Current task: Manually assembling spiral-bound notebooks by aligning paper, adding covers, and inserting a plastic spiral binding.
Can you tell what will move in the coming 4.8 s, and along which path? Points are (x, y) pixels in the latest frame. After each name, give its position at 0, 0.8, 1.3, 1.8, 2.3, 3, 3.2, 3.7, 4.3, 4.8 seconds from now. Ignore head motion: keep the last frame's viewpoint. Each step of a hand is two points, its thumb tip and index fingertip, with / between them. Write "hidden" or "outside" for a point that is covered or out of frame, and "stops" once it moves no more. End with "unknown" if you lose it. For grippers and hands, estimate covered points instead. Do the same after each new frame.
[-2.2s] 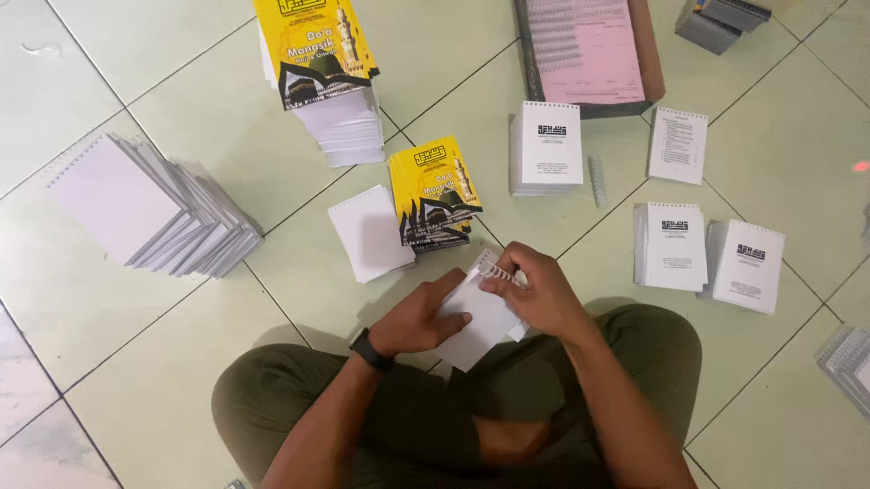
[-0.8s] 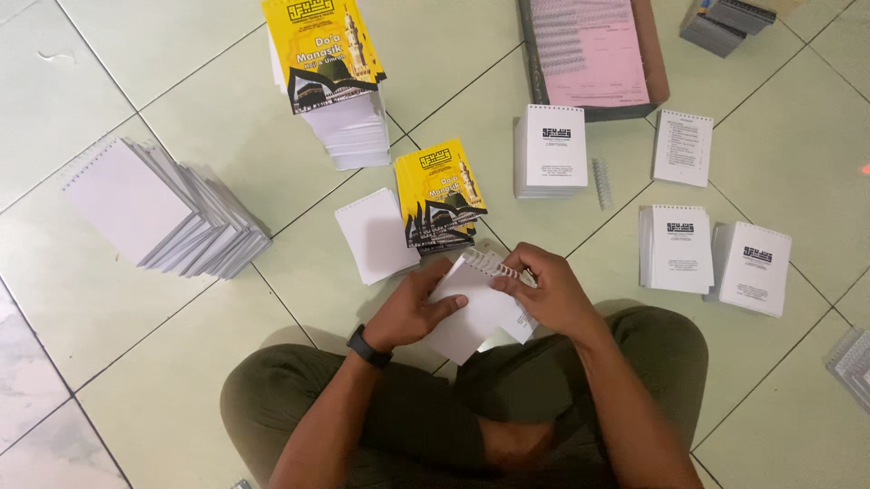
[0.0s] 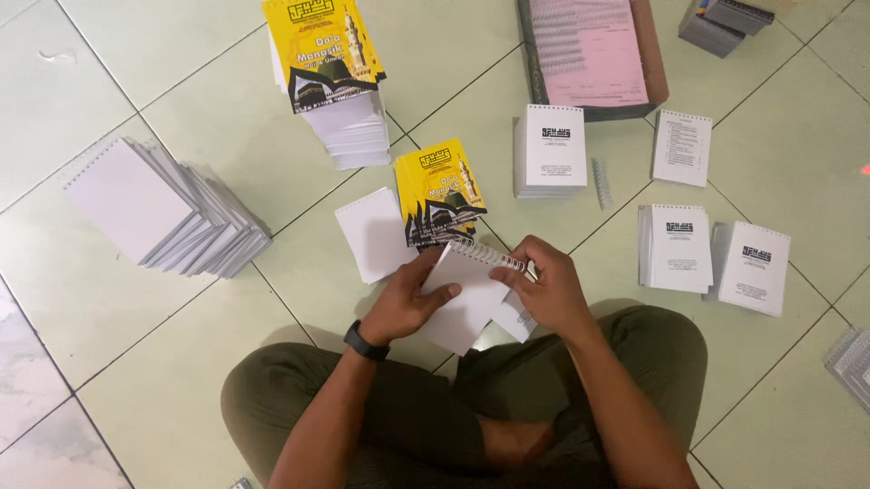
white spiral binding: (487, 254) (480, 250) (482, 257) (482, 262) (490, 270) (500, 276) (495, 277) (494, 278) (498, 283) (491, 289)
left hand: (459, 284)/(463, 265) (457, 283)/(456, 266) (456, 285)/(456, 272) (463, 290)/(456, 274) (465, 294)/(460, 277) (465, 300)/(463, 284) (464, 299)/(461, 288) (462, 302)/(462, 288) (463, 307)/(469, 292) (462, 295)/(480, 280)
right hand: (493, 271)/(508, 268) (496, 271)/(505, 265) (490, 276)/(498, 264) (486, 278)/(494, 266) (485, 280)/(497, 271) (483, 278)/(491, 269) (480, 281)/(485, 267) (479, 281)/(486, 271) (478, 286)/(483, 278) (478, 293)/(488, 284)

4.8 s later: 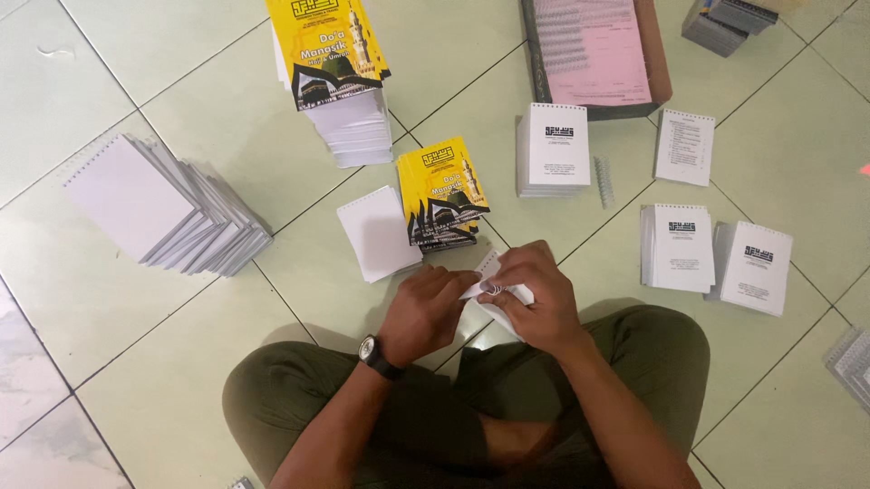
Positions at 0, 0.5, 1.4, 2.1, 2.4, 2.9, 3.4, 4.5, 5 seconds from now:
white punched notebook with blank cover: (478, 291) (473, 283) (456, 290) (472, 290) (470, 305) (471, 306) (468, 304) (461, 301) (468, 309)
white spiral binding: (495, 288) (500, 287) (510, 311) (499, 286) (506, 269) (507, 265) (508, 272) (503, 263) (506, 264)
left hand: (465, 294)/(484, 279) (458, 291)/(486, 282) (464, 329)/(476, 313) (455, 297)/(469, 270) (465, 306)/(467, 286) (464, 300)/(461, 285) (461, 295)/(456, 280) (458, 290)/(454, 277) (463, 302)/(458, 289)
right hand: (481, 293)/(491, 283) (496, 294)/(500, 299) (516, 298)/(521, 299) (479, 298)/(494, 274) (486, 284)/(499, 265) (487, 281)/(498, 275) (493, 275)/(492, 272) (492, 268)/(505, 264) (490, 266)/(495, 263)

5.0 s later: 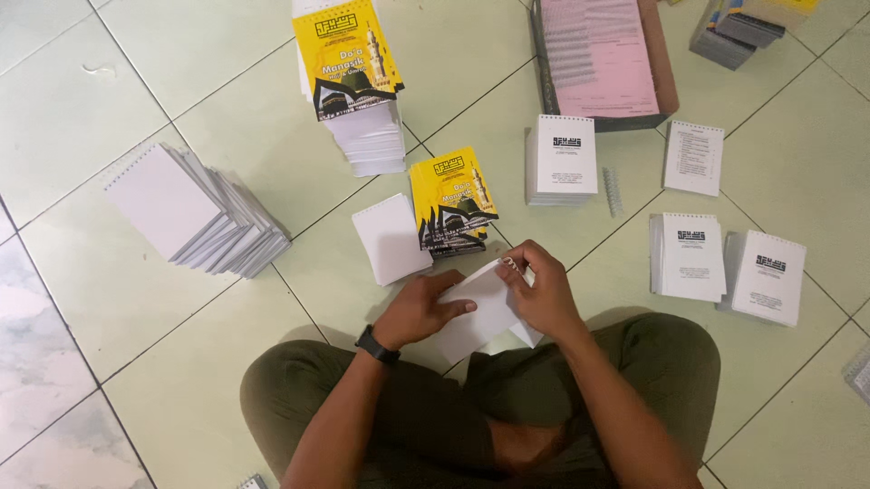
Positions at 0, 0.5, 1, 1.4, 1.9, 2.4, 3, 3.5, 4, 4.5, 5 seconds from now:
white punched notebook with blank cover: (477, 308) (473, 281) (423, 311) (403, 297) (165, 196) (164, 198) (154, 212) (169, 209) (181, 202) stops
white spiral binding: (514, 265) (514, 248) (422, 300) (401, 261) (280, 212) (145, 158) (144, 168) (155, 166) stops
tall stack of white spiral-bound notebooks: (215, 221) (215, 221) (215, 221) (215, 221) (215, 221) (219, 241) (211, 250) (219, 249) (225, 229) stops
left hand: (471, 301)/(467, 289) (460, 286)/(454, 266) (410, 325)/(407, 315) (377, 306)/(368, 299) (151, 225)/(111, 210) (77, 168)/(150, 184) (43, 228)/(152, 207) (74, 245)/(166, 227) (222, 302)/(237, 305) (269, 338)/(275, 332) (515, 310)/(478, 274)
right hand: (498, 267)/(504, 265) (505, 275)/(517, 232) (442, 314)/(442, 308) (425, 312)/(427, 299) (188, 208)/(195, 172) (87, 167)/(153, 179) (150, 172)/(180, 198) (184, 185)/(210, 203) (333, 276)/(332, 268) (575, 217)/(575, 189) (573, 198)/(574, 179)

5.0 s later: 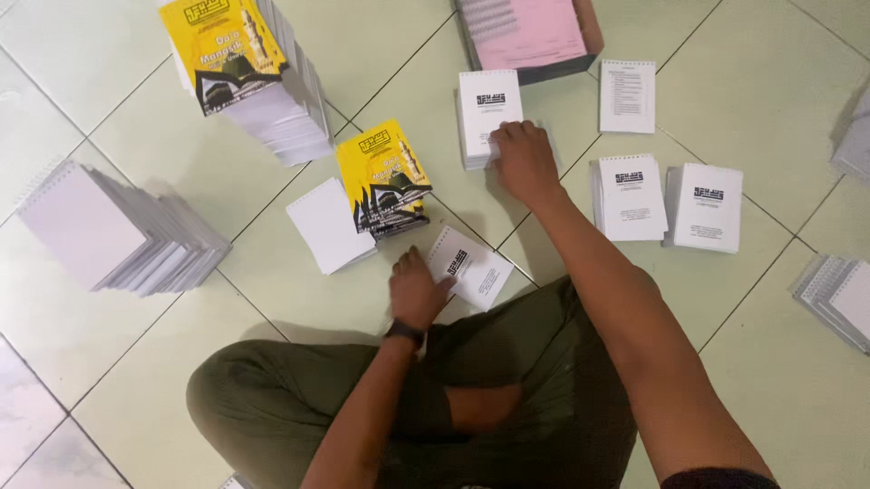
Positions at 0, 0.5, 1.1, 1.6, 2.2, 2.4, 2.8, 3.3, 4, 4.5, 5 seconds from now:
block of punched pages with black logo: (469, 268) (476, 268) (442, 241) (440, 246) (459, 237) (450, 237) (444, 239) (385, 217) (235, 216) (256, 228) (224, 222)
yellow printed front cover: (387, 166) (387, 166) (387, 166) (387, 166) (387, 166) (387, 166) (387, 166) (387, 166) (391, 151) (280, 200) (252, 194)
left hand: (453, 280)/(413, 250) (466, 280)/(439, 265) (443, 253)/(423, 239) (436, 254)/(430, 243) (427, 253)/(430, 250) (419, 252)/(421, 246) (412, 253)/(410, 243) (372, 238)/(356, 222) (217, 226)/(204, 220) (235, 222)/(217, 209) (206, 217)/(194, 214)
right hand: (495, 158)/(494, 138) (496, 161)/(493, 137) (483, 254)/(469, 236) (482, 263)/(465, 238) (474, 237)/(493, 204) (471, 240)/(475, 218) (467, 243)/(475, 216) (412, 242)/(418, 230) (390, 183)/(401, 183) (277, 229)/(299, 180) (346, 264)/(335, 263)

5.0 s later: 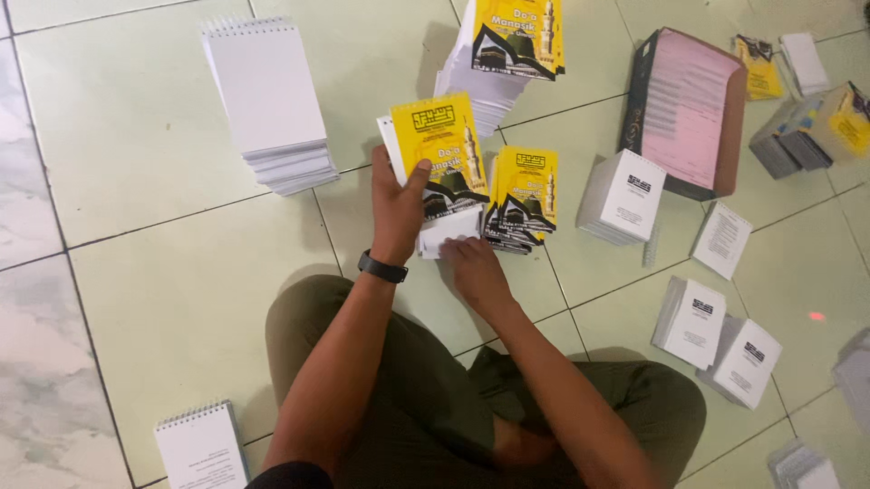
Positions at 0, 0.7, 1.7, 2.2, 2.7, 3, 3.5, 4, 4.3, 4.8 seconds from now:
block of punched pages with black logo: (428, 170) (465, 198) (547, 284) (557, 284) (562, 279) (592, 269) (561, 213) (549, 213) (542, 213) (519, 205)
blank white back cover: (451, 228) (495, 191) (540, 292) (547, 293) (555, 286) (582, 274) (554, 214) (543, 214) (538, 213) (517, 205)
white spiral binding: (651, 246) (651, 246) (651, 246) (651, 246) (651, 246) (651, 246) (708, 262) (591, 286) (646, 265) (577, 275)
left hand: (429, 159)/(412, 148) (460, 165)/(428, 167) (524, 282)/(522, 267) (526, 283)/(520, 259) (542, 288)/(528, 269) (574, 276)/(570, 250) (540, 219)/(530, 189) (530, 215)/(523, 199) (522, 216)/(510, 188) (515, 210)/(467, 189)
right hand: (453, 256)/(441, 249) (502, 243)/(487, 227) (543, 303)/(552, 289) (546, 298)/(571, 273) (548, 293)/(560, 287) (642, 270)/(642, 265) (707, 264)/(713, 259) (580, 288)/(611, 297) (636, 279)/(653, 271) (572, 297)/(620, 291)

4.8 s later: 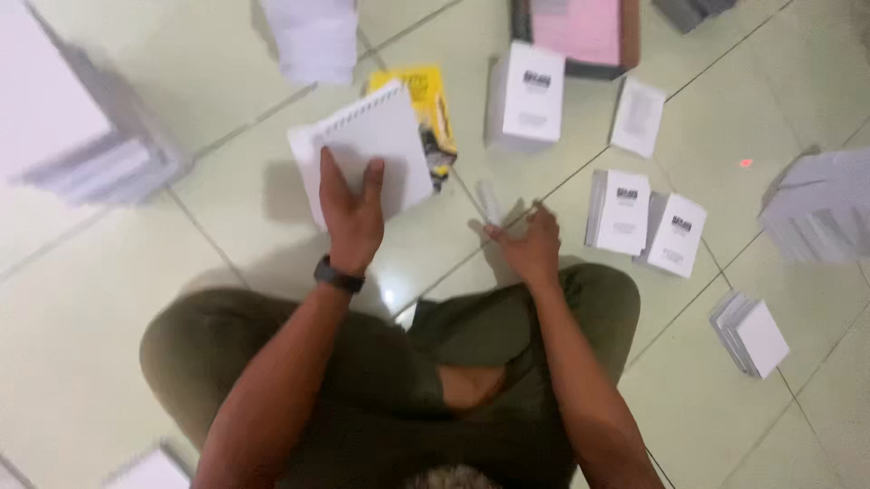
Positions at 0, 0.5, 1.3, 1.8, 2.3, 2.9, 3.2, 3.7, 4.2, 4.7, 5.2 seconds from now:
block of punched pages with black logo: (372, 155) (397, 170) (439, 272) stops
blank white back cover: (372, 155) (397, 170) (439, 272) stops
white spiral binding: (489, 204) (484, 206) (473, 220) (459, 227) (452, 223) (450, 228) (455, 229) (457, 216) (452, 217) (443, 216) (445, 223)
white spiral binding: hidden hidden hidden (470, 228) (505, 209) (534, 208) stops
left hand: (378, 159)/(323, 147) (396, 166)/(368, 142) (467, 226)/(452, 201) (457, 221)/(449, 208) (446, 224)/(443, 205) (451, 221)/(444, 208) (458, 223)/(449, 207) (457, 221)/(449, 206) (455, 219)/(451, 202) (441, 210)/(444, 197) (437, 216)/(447, 193)
right hand: (488, 229)/(536, 207) (496, 214)/(505, 206) (476, 224)/(482, 220) (469, 231)/(473, 227) (516, 208)/(511, 203) (478, 216)/(471, 205) (459, 232)/(461, 222) (455, 236)/(460, 213) (457, 234)/(463, 221) (470, 223)/(474, 216) (482, 222)/(479, 199)

